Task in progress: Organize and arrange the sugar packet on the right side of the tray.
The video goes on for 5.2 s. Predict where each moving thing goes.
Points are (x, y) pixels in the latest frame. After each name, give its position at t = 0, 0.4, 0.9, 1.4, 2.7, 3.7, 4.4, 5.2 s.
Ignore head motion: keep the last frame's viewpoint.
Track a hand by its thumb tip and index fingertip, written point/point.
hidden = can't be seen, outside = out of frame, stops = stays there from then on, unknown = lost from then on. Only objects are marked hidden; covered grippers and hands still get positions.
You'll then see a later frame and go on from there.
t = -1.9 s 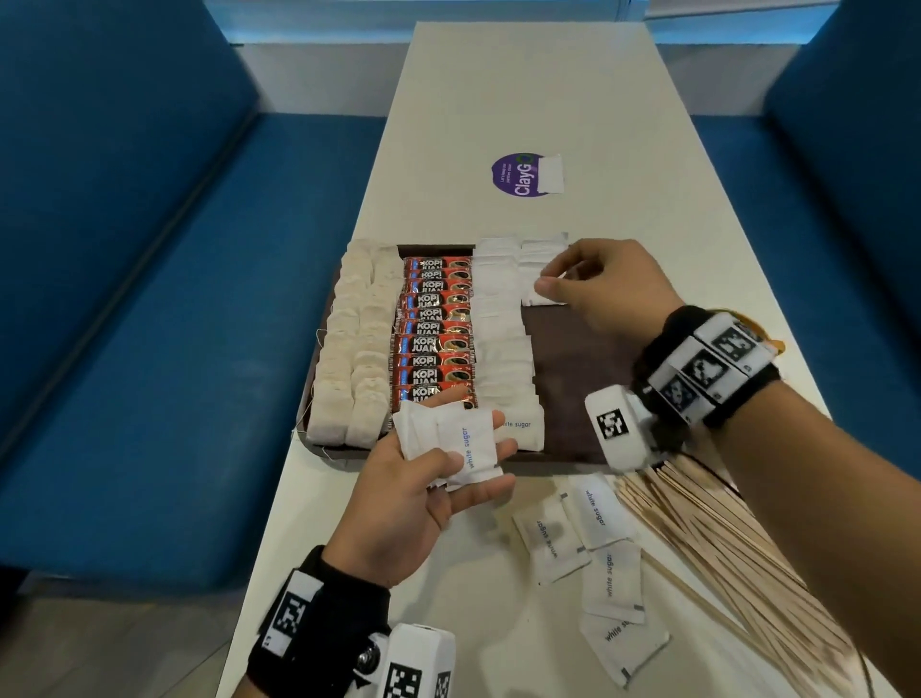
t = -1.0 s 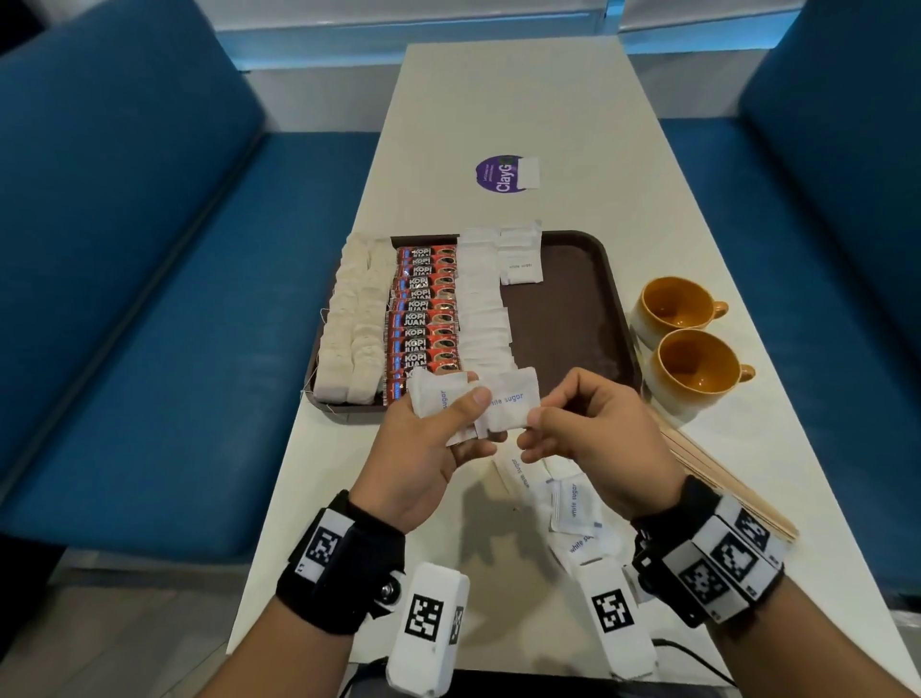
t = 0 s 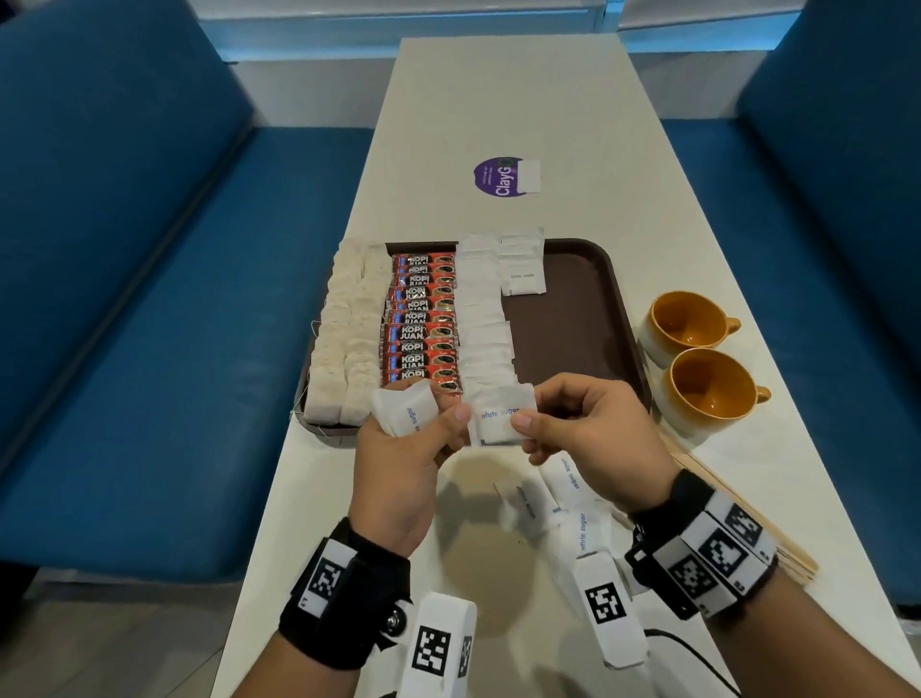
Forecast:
small stack of white sugar packets: (406, 409) (422, 417) (413, 418) (412, 416) (437, 433) (426, 429) stops
white sugar packet: (502, 413) (537, 282) (520, 286) (517, 282) (528, 289) hidden hidden hidden
white sugar packet: hidden hidden hidden hidden (515, 450) (525, 291) (519, 292) (526, 297)
left hand: (468, 411)/(453, 398) (435, 424)/(439, 373) (429, 421)/(438, 378) (429, 419)/(438, 377) (489, 447)/(482, 416) (435, 428)/(445, 391) (437, 427)/(447, 392) (459, 433)/(470, 395)
right hand: (519, 420)/(523, 414) (546, 292)/(557, 276) (524, 290)/(546, 271) (510, 304)/(517, 286) (521, 455)/(522, 416) (540, 299)/(526, 286) (512, 306)/(513, 289) (492, 380)/(492, 362)

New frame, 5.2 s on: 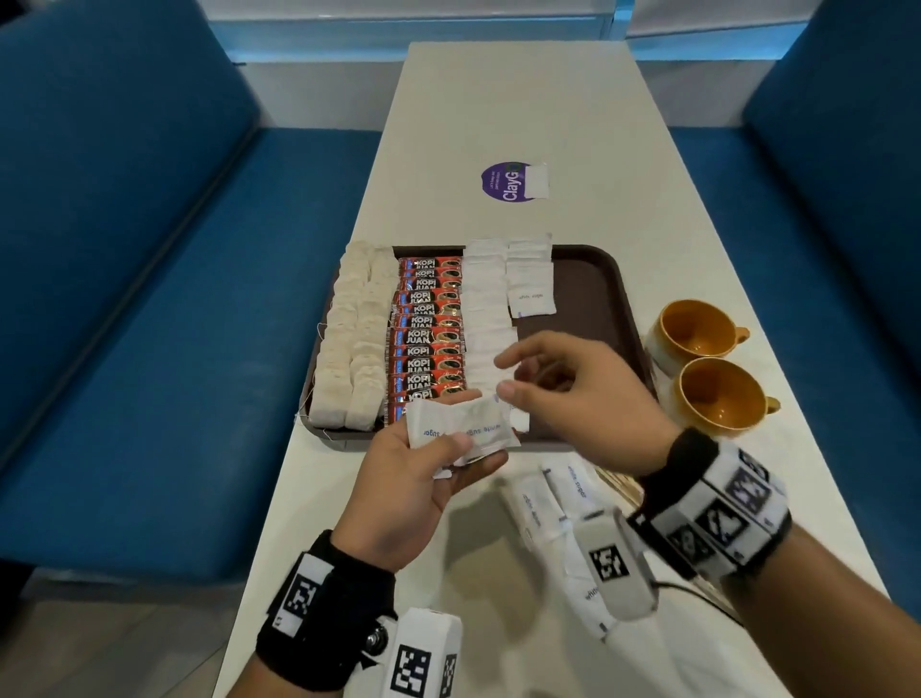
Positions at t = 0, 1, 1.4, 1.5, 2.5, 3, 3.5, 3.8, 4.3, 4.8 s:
small stack of white sugar packets: (436, 429) (451, 449) (445, 440) (442, 437) (426, 437) (423, 439) (424, 439) (421, 435) (432, 429) (449, 439)
white sugar packet: (482, 426) (531, 435) (525, 429) (520, 424) (540, 315) (531, 305) (528, 314) (530, 308) stops
white sugar packet: hidden hidden hidden hidden hidden hidden hidden hidden (476, 422) (533, 449)
left hand: (465, 438)/(477, 400) (510, 442)/(491, 436) (491, 439)/(487, 431) (484, 430)/(483, 425) (436, 435)/(456, 391) (436, 441)/(455, 397) (436, 441)/(454, 396) (433, 445)/(452, 397) (475, 443)/(490, 410) (506, 446)/(496, 427)
right hand: (501, 385)/(501, 367) (537, 445)/(532, 441) (546, 436)/(559, 398) (544, 431)/(555, 401) (535, 318)/(535, 300) (545, 300)/(545, 295) (528, 324)/(543, 313) (529, 299)/(551, 302) (508, 378)/(514, 366) (518, 497)/(517, 451)

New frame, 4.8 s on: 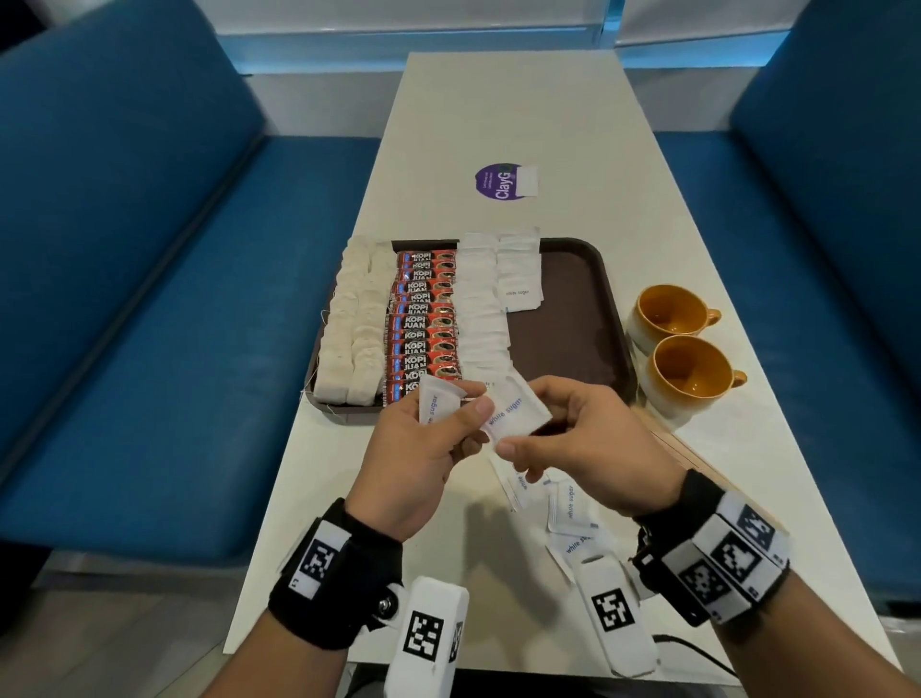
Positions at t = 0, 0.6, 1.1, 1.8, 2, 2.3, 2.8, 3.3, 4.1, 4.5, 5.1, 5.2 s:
white sugar packet: (514, 407) (520, 392) (522, 367) (525, 303) (522, 304) (522, 305) (522, 301) (521, 297) (521, 297) hidden hidden hidden
white sugar packet: hidden hidden (427, 396) (434, 385) (433, 381) (435, 382) (459, 368) (500, 391) (544, 326) (526, 317) stops
left hand: (489, 404)/(482, 391) (499, 408)/(476, 399) (461, 391)/(465, 377) (433, 378)/(428, 360) (432, 376)/(415, 367) (431, 376)/(413, 369) (449, 380)/(439, 358) (470, 394)/(457, 388) (482, 405)/(483, 359) (510, 424)/(505, 393) (505, 414)/(513, 400) (512, 438)/(526, 422)
right hand: (500, 449)/(501, 411) (537, 400)/(541, 388) (542, 365)/(546, 364) (529, 302)/(523, 297) (525, 307)/(525, 296) (516, 315)/(521, 302) (483, 296)/(488, 295) (516, 391)/(535, 369) (549, 328)/(547, 299) (530, 324)/(523, 308) (524, 321)/(527, 312) (534, 370)/(534, 359)

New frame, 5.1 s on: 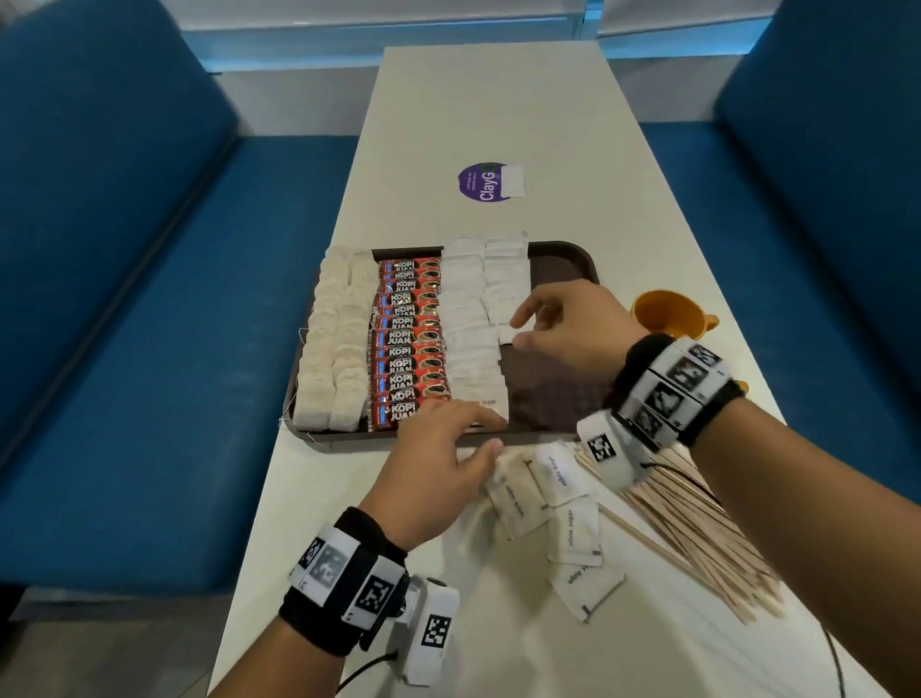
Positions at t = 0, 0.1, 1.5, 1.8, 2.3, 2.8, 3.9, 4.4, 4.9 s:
white sugar packet: (557, 474) (557, 474) (524, 557) (548, 572) (534, 549) (595, 565) (555, 511) (530, 475) (512, 466)
white sugar packet: (586, 586) (586, 586) (586, 586) (586, 586) (586, 586) (586, 586) (561, 484) (509, 481) hidden
white sugar packet: (517, 498) (517, 498) (479, 515) (485, 514) (477, 528) (442, 566) (467, 517) (477, 487) (457, 473)
white sugar packet: (574, 531) (574, 531) (574, 531) (574, 531) (574, 531) (574, 531) (475, 531) (469, 464) (445, 452)
left hand: (498, 440)/(506, 423) (506, 464)/(521, 446) (456, 513)/(501, 486) (457, 524)/(504, 478) (456, 538)/(476, 516) (446, 578)/(446, 578) (471, 511)/(457, 511) (495, 475)/(518, 466) (500, 488)/(503, 458)
right hand: (514, 337)/(517, 328) (527, 392)/(526, 380) (535, 551)/(554, 548) (584, 537)/(584, 525) (524, 566)/(520, 496) (587, 563)/(586, 538) (554, 508)/(549, 501) (523, 483)/(528, 463) (535, 480)/(537, 456)

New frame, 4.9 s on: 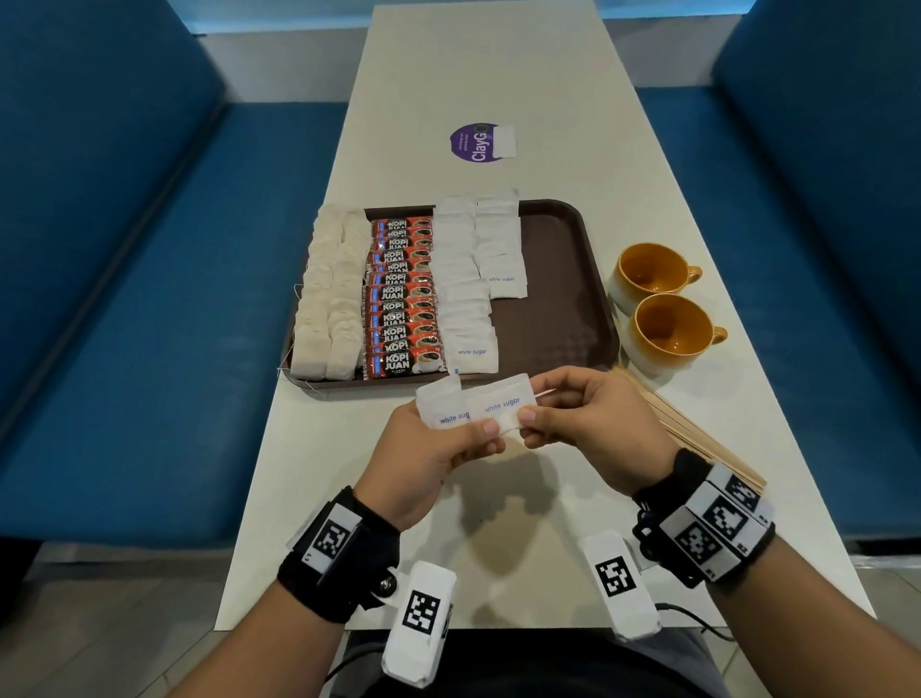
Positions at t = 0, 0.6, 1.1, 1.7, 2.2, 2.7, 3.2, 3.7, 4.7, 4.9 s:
white sugar packet: (501, 403) (522, 279) (507, 287) (503, 286) (503, 286) hidden hidden hidden hidden hidden
white sugar packet: hidden hidden hidden (457, 384) (486, 387) (515, 293) (503, 294) hidden hidden hidden
white sugar packet: (449, 413) (438, 408) (429, 405) (416, 383) (414, 395) (418, 398) (411, 398) (434, 385) (528, 302) (529, 306)
white sugar packet: (437, 394) (420, 388) (410, 385) (405, 374) (407, 378) (409, 382) (400, 386) (409, 378) (426, 402) (433, 401)
left hand: (489, 425)/(492, 399) (444, 412)/(455, 387) (432, 415)/(446, 384) (451, 398)/(459, 372) (452, 395)/(457, 390) (438, 404)/(441, 388) (432, 405)/(435, 389) (436, 410)/(454, 379) (439, 413)/(438, 388) (442, 418)/(434, 393)
right hand: (522, 416)/(524, 396) (539, 289)/(530, 269) (511, 303)/(513, 286) (473, 339)/(479, 338) (506, 396)/(504, 380) (530, 306)/(538, 287) (512, 310)/(531, 281) (476, 324)/(487, 313) (550, 309)/(537, 300) (539, 303)/(528, 295)

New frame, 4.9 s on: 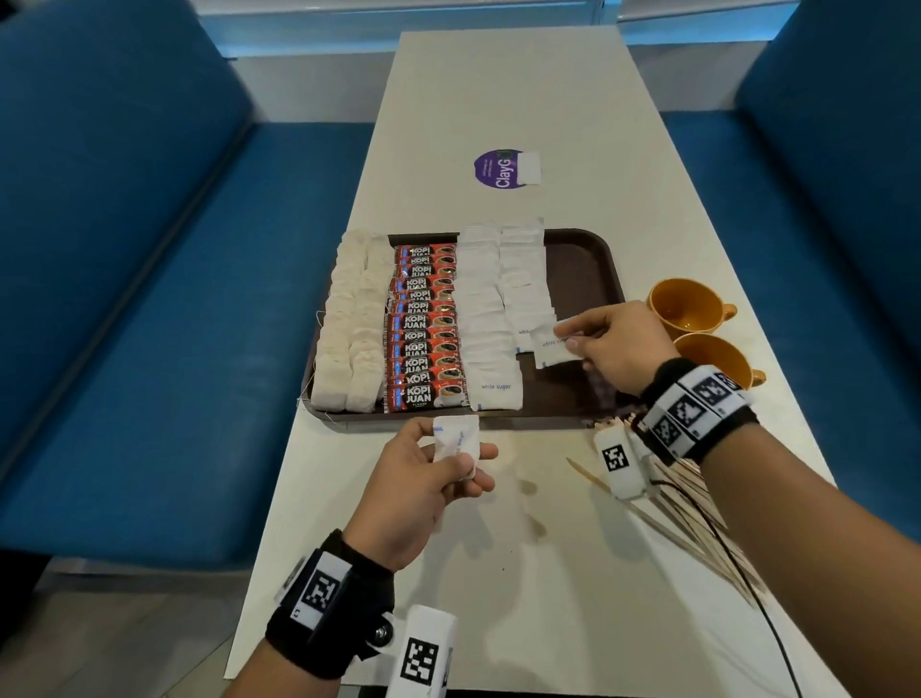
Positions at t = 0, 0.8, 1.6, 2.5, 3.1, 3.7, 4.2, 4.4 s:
white sugar packet: (557, 343) (538, 344) (544, 347) (544, 347) hidden hidden hidden hidden
white sugar packet: (456, 440) (471, 422) (537, 443) (515, 433) (549, 346) (544, 344) stops
white sugar packet: (495, 389) (495, 389) (495, 389) (495, 389) (495, 389) (500, 389) (557, 365) (551, 375)
left hand: (466, 459)/(458, 432) (464, 438)/(448, 420) (523, 462)/(506, 438) (514, 459)/(507, 430) (472, 376)/(472, 367) (484, 379)/(483, 374) (501, 383)/(502, 344) (502, 398)/(504, 363)
right hand: (567, 339)/(556, 331) (530, 328)/(532, 325) (530, 427)/(518, 429) (529, 455)/(526, 433) (557, 350)/(564, 338) (508, 377)/(528, 366) (562, 360)/(568, 355) (554, 376)/(564, 360)

